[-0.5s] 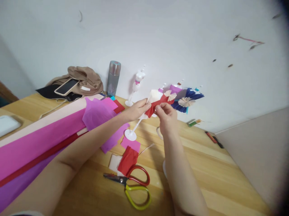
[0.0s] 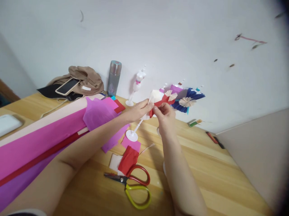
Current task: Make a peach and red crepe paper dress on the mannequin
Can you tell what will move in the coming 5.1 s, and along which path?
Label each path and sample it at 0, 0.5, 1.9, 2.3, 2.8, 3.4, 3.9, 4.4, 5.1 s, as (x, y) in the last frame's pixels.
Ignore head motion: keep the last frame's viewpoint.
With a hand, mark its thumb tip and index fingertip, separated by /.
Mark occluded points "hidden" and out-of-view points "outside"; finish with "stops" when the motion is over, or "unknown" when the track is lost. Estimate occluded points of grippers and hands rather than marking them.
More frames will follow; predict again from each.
left hand: (154, 104)/(152, 107) (152, 102)/(152, 105) (152, 101)/(151, 104) (149, 99)/(149, 103) (149, 100)/(150, 104) (151, 101)/(153, 104) (151, 102)/(152, 105) stops
right hand: (153, 107)/(156, 108) (151, 109)/(155, 111) (158, 108)/(159, 106) (154, 109)/(150, 108) (152, 110)/(153, 114) (154, 107)/(154, 105) (155, 108)/(156, 111) (153, 107)/(156, 106) (154, 107)/(154, 111)

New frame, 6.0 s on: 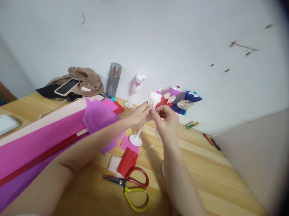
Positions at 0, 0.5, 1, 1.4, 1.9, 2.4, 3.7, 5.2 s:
left hand: (151, 106)/(153, 110) (151, 104)/(152, 110) (152, 105)/(152, 107) (153, 107)/(153, 108) (152, 106)/(153, 108) (155, 108)/(153, 107) (156, 109)/(155, 108) (159, 110)/(158, 110)
right hand: (152, 110)/(154, 113) (157, 111)/(160, 114) (157, 109)/(159, 111) (154, 110)/(157, 110) (153, 112)/(154, 113) (156, 112)/(153, 114) (157, 112)/(160, 115) (167, 107)/(171, 105)

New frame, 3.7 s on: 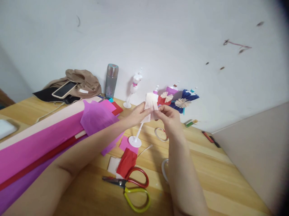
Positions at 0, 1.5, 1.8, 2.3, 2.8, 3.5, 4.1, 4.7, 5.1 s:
white mannequin with peach and red paper bodice: (148, 109) (151, 109) (152, 111) (152, 111) (153, 113) (154, 112) (155, 113) (155, 113) (154, 111)
left hand: (153, 108)/(152, 108) (156, 110)/(156, 109) (157, 113)/(158, 111) (158, 112)/(158, 111) (159, 115)/(157, 116) stops
right hand: (154, 111)/(158, 114) (163, 106)/(167, 104) (162, 108)/(162, 107) (170, 105)/(171, 105) (167, 109)/(166, 112) (169, 108)/(168, 109) (169, 109)/(172, 100) (170, 105)/(169, 104) (168, 107)/(165, 104)

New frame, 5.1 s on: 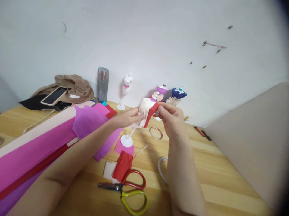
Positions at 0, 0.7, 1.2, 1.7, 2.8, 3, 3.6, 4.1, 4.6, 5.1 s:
white mannequin with peach and red paper bodice: (144, 112) (146, 114) (136, 109) (139, 111) (140, 113) (140, 112) (142, 110) (142, 111) (143, 111) (143, 113)
left hand: (149, 117)/(149, 116) (150, 119)/(149, 119) (139, 105)/(141, 108) (146, 110)/(142, 114) (147, 114)/(144, 117) (148, 114)/(144, 115) (143, 113)/(142, 112) (144, 114)/(145, 112) (145, 115)/(146, 112) (147, 116)/(149, 112)
right hand: (157, 107)/(154, 104) (155, 106)/(156, 111) (144, 111)/(146, 114) (145, 111)/(147, 116) (145, 112)/(150, 117) (145, 111)/(150, 117) (151, 107)/(153, 107) (151, 107)/(154, 108) (151, 105)/(155, 110) (156, 105)/(158, 105)

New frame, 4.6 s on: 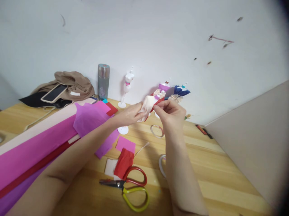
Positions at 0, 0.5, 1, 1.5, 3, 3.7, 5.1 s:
white mannequin with peach and red paper bodice: (145, 109) (145, 111) (146, 112) (140, 107) (103, 126) (103, 155) (104, 158)
peach crepe paper strip: (110, 167) (110, 167) (110, 167) (110, 167) (110, 167) (110, 167) (135, 151)
small red crepe paper piece: (124, 163) (124, 163) (124, 163) (124, 163) (124, 163) (124, 163) (140, 159)
left hand: (147, 113)/(148, 110) (149, 114)/(151, 110) (149, 116)/(148, 115) (146, 109)/(147, 111) (103, 109)/(109, 115) (107, 140)/(111, 150) (107, 142)/(110, 156)
right hand: (153, 103)/(157, 108) (158, 103)/(161, 103) (159, 103)/(160, 104) (158, 102)/(158, 100) (138, 142)/(139, 143) (137, 154)/(132, 153) (141, 154)/(141, 154)

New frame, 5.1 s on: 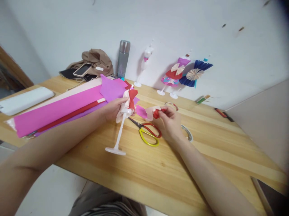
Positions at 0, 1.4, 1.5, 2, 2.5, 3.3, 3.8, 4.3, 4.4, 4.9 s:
white mannequin with peach and red paper bodice: (126, 109) (131, 116) (131, 116) (132, 117) (131, 116) (131, 113) (133, 98) (154, 98) (159, 98) (154, 102)
peach crepe paper strip: (151, 112) (147, 120) (153, 123) (158, 115) (165, 112) (168, 113) (171, 97) (175, 102) (175, 102) (178, 97)
small red crepe paper piece: (156, 114) (145, 122) (148, 123) (152, 124) stops
left hand: (129, 99)/(132, 105) (136, 104)/(140, 116) (137, 104)/(140, 115) (139, 106)/(142, 117) (137, 105)/(140, 114) (135, 103)/(140, 112) (137, 89)/(142, 96) unknown
right hand: (157, 111)/(157, 113) (147, 130)/(140, 116) (151, 126)/(144, 116) (166, 112)/(167, 107) (180, 107)/(181, 108) (225, 96)/(200, 111) (198, 95)/(196, 91) (182, 99)/(181, 98) (180, 100)/(183, 100) (189, 90)/(189, 88)

